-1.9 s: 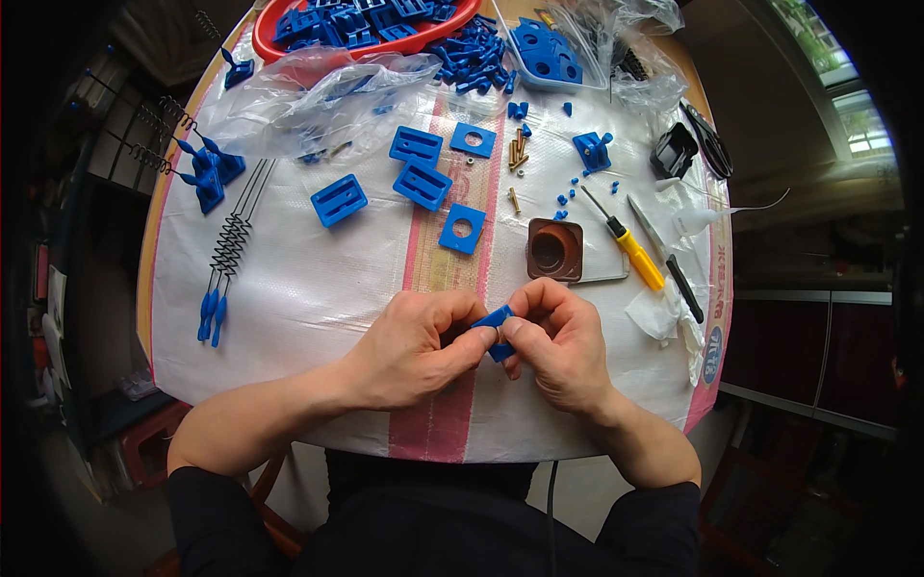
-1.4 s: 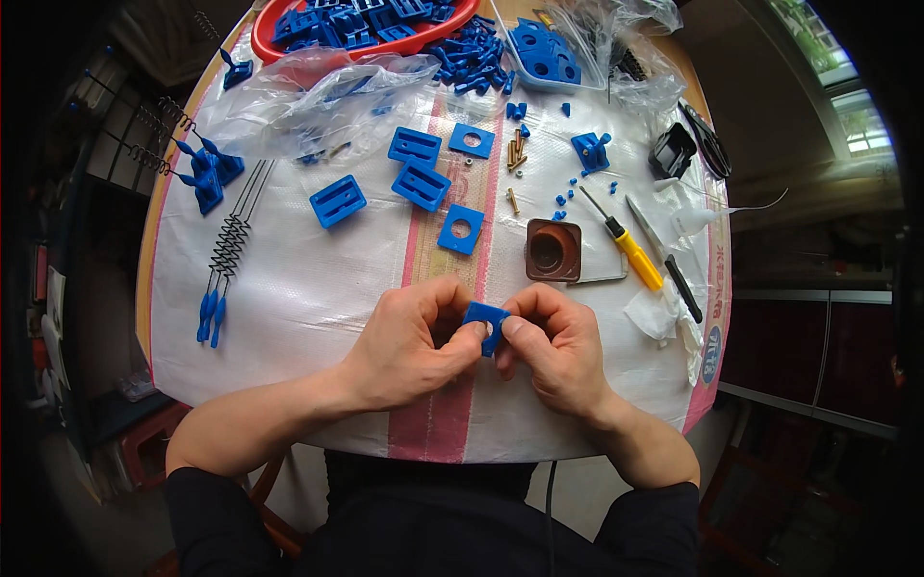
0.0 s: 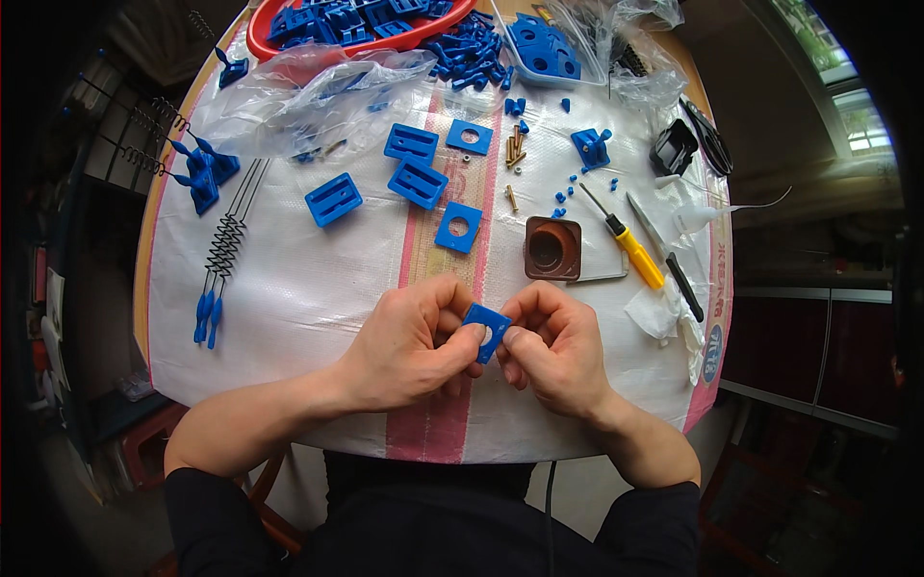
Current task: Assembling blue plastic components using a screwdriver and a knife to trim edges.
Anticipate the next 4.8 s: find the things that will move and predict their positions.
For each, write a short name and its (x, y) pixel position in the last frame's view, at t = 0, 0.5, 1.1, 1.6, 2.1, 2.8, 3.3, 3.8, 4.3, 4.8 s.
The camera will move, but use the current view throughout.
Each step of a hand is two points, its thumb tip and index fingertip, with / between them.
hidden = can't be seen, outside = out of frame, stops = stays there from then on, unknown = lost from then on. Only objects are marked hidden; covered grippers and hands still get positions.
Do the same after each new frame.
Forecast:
blue square plate with round hole: (485, 332) (484, 331) (492, 329) (490, 330) (486, 328) (402, 295) (374, 263) (381, 267) (352, 276) (352, 276)
blue square plate with round hole: (458, 226) (458, 226) (458, 226) (458, 226) (458, 226) (458, 226) (458, 226) (456, 227) (393, 289) (393, 289)
left hand: (480, 331)/(477, 323) (482, 332)/(477, 326) (484, 331)/(477, 322) (481, 332)/(478, 317) (483, 330)/(481, 316) (409, 262)/(398, 279) (338, 235)/(352, 210) (374, 302)/(367, 247) (346, 324)/(342, 261) (402, 389)/(403, 294)
right hand: (503, 332)/(501, 325) (501, 331)/(497, 325) (503, 328)/(504, 314) (505, 324)/(506, 310) (509, 309)/(506, 309) (527, 305)/(515, 327) (513, 364)/(522, 333) (466, 248)/(467, 203) (460, 278)/(475, 250) (657, 391)/(674, 371)

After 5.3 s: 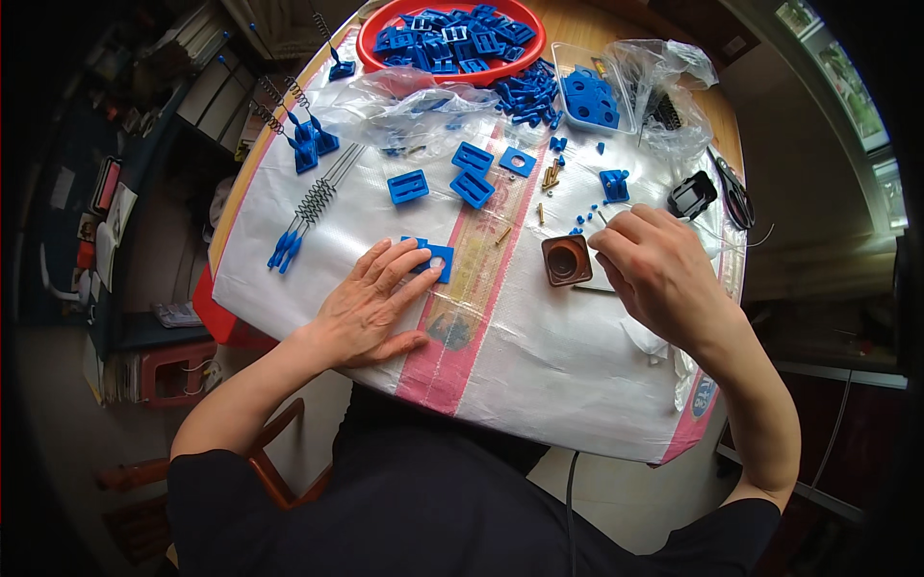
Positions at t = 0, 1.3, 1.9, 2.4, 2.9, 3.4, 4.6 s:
blue square plate with round hole: (517, 162) (447, 297) (484, 274) (477, 286) (473, 298) (464, 275) (467, 301)
left hand: (424, 339)/(439, 268) (441, 313)/(445, 294) (470, 261)/(483, 272) (471, 276)/(474, 282) (419, 220)/(435, 207) (406, 282)/(422, 225) (473, 296)/(479, 305)
right hand: (607, 264)/(616, 258) (472, 316)/(481, 312) (516, 278)/(494, 277) (508, 289)/(484, 288) (486, 314)/(491, 292) (466, 316)/(477, 285) (489, 297)/(491, 299)

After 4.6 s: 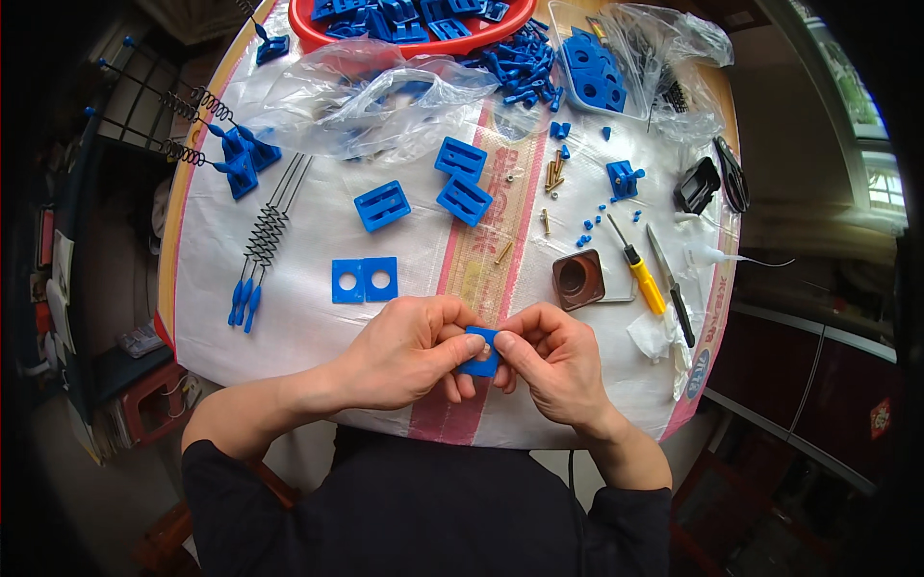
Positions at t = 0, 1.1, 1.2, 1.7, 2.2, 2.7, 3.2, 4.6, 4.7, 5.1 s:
blue square plate with round hole: (479, 352) (487, 352) (490, 348) (493, 343) (483, 330) (480, 324) (457, 342) (461, 322) (462, 320) (466, 313)
knife with black handle: (671, 284) (671, 284) (671, 284) (671, 284) (671, 284) (671, 284) (671, 284) (706, 291) (695, 299) (605, 276)
left hand: (482, 339)/(487, 341) (487, 351)/(496, 336) (485, 355)/(499, 330) (480, 358)/(506, 320) (482, 337)/(496, 310) (480, 319)/(491, 303) (481, 356)/(484, 343) (467, 327)/(489, 316) (467, 324)/(490, 312) (454, 331)/(493, 285)
right hand: (499, 337)/(499, 333) (506, 336)/(502, 334) (510, 329)/(504, 329) (513, 326)/(511, 327) (515, 324)/(505, 313) (507, 336)/(502, 306) (492, 364)/(510, 323) (693, 306)/(708, 308) (678, 309)/(695, 309) (596, 324)/(600, 282)

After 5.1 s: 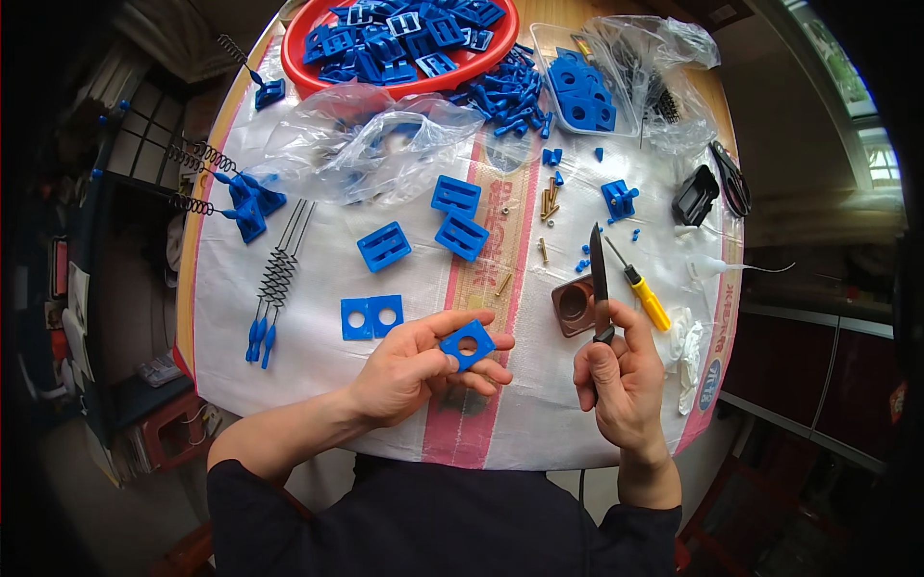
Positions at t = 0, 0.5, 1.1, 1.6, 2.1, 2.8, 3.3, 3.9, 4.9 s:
knife with black handle: (601, 299) (541, 320) (478, 357) (476, 355) (477, 353) (476, 349) (477, 352) (475, 351) (662, 340)
left hand: (456, 363)/(492, 316) (461, 351)/(489, 313) (468, 357)/(489, 331) (472, 356)/(492, 347) (472, 353)/(495, 362) (474, 348)/(477, 379) (473, 355)/(500, 347) (475, 353)/(500, 347) (415, 290)/(503, 328)
right hand: (592, 347)/(596, 305) (545, 362)/(552, 305) (497, 394)/(504, 327) (496, 390)/(499, 320) (501, 392)/(491, 327) (500, 390)/(487, 328) (500, 390)/(486, 331) (500, 391)/(485, 331) (659, 361)/(677, 339)

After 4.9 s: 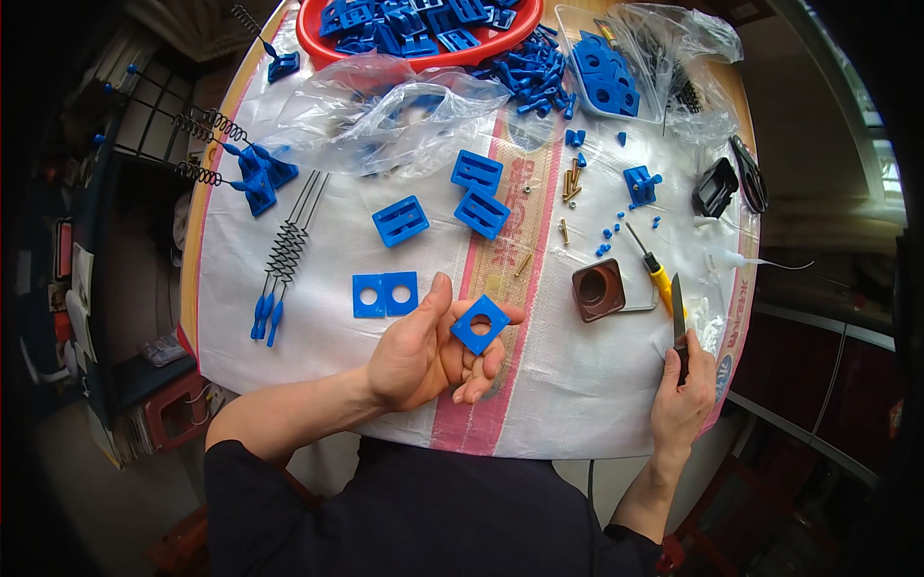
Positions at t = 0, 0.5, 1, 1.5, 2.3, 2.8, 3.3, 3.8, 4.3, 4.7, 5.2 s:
blue square plate with round hole: (479, 325) (483, 328) (502, 358) (512, 344) (510, 351) (512, 352) (510, 351) (428, 273) (415, 292) (415, 292) (427, 290)
left hand: (433, 267)/(521, 310) (470, 305)/(520, 319) (504, 361)/(524, 340) (485, 329)/(498, 322) (483, 341)/(508, 324) (479, 336)/(508, 322) (484, 336)/(509, 322) (405, 280)/(407, 258) (368, 292)/(375, 263) (363, 324)/(356, 274) (377, 319)/(374, 265)
right hand: (674, 353)/(693, 331) (644, 358)/(662, 338) (531, 356)/(526, 354) (529, 357)/(527, 371) unknown

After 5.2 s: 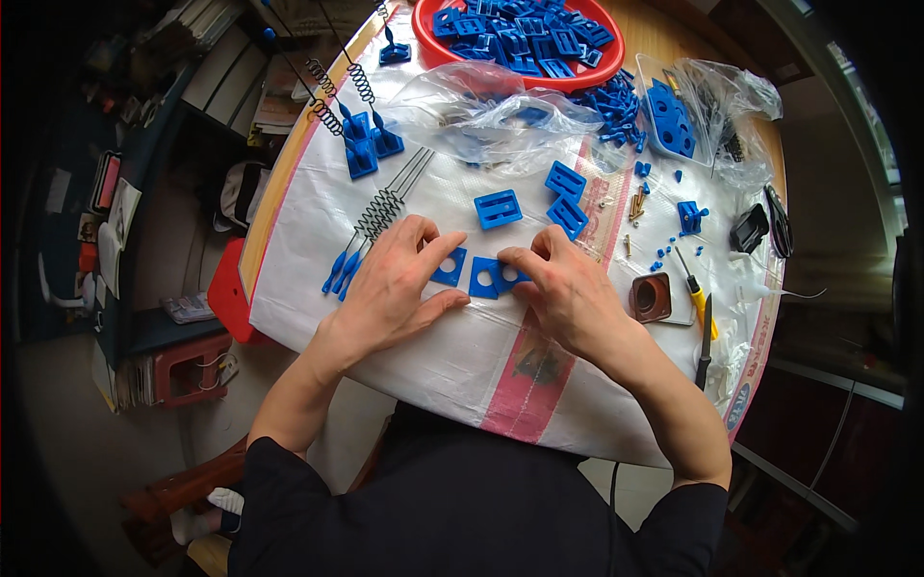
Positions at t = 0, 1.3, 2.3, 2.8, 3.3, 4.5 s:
blue square plate with round hole: (449, 265) (451, 268) (513, 306) (532, 309) (562, 307) (558, 271)
blue square plate with round hole: (485, 278) (479, 278) (516, 307) (530, 308) (560, 308) (556, 274)
blue square plate with round hole: (510, 273) (507, 280) (560, 310) (540, 310) (570, 306) (564, 270)
left hand: (456, 293)/(466, 241) (452, 292)/(459, 246) (497, 305)/(538, 286) (532, 310)/(567, 288) (553, 306)/(579, 288) (542, 261)/(568, 268)
right hand: (531, 288)/(509, 256) (502, 304)/(500, 259) (545, 334)/(558, 277) (537, 333)/(544, 280) (562, 333)/(582, 306) (553, 309)/(572, 247)

